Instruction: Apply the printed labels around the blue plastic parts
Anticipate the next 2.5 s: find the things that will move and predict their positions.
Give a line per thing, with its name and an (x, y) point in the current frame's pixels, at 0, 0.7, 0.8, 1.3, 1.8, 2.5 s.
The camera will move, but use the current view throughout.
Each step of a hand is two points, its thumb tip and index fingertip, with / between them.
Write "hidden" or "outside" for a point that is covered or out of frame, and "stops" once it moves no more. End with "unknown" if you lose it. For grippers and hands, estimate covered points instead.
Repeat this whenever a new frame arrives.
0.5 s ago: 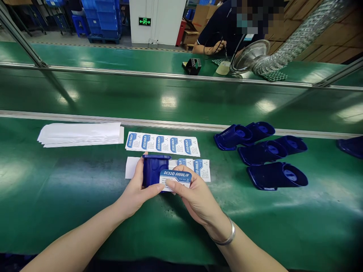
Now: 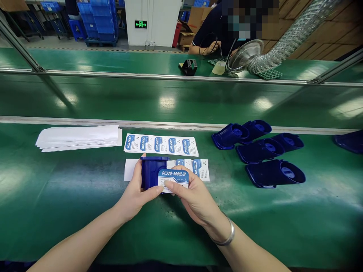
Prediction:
blue and white printed label: (173, 181) (173, 180) (174, 180) (173, 180) (167, 186) (162, 172)
left hand: (162, 184)/(146, 152) (161, 183)/(146, 152) (161, 183)/(146, 151) (162, 183)/(146, 152) (153, 172)/(146, 158) (152, 172)/(144, 155)
right hand: (167, 181)/(171, 178) (167, 180)/(170, 176) (167, 181)/(170, 176) (167, 181)/(170, 176) (161, 186)/(165, 182) (178, 169)/(176, 162)

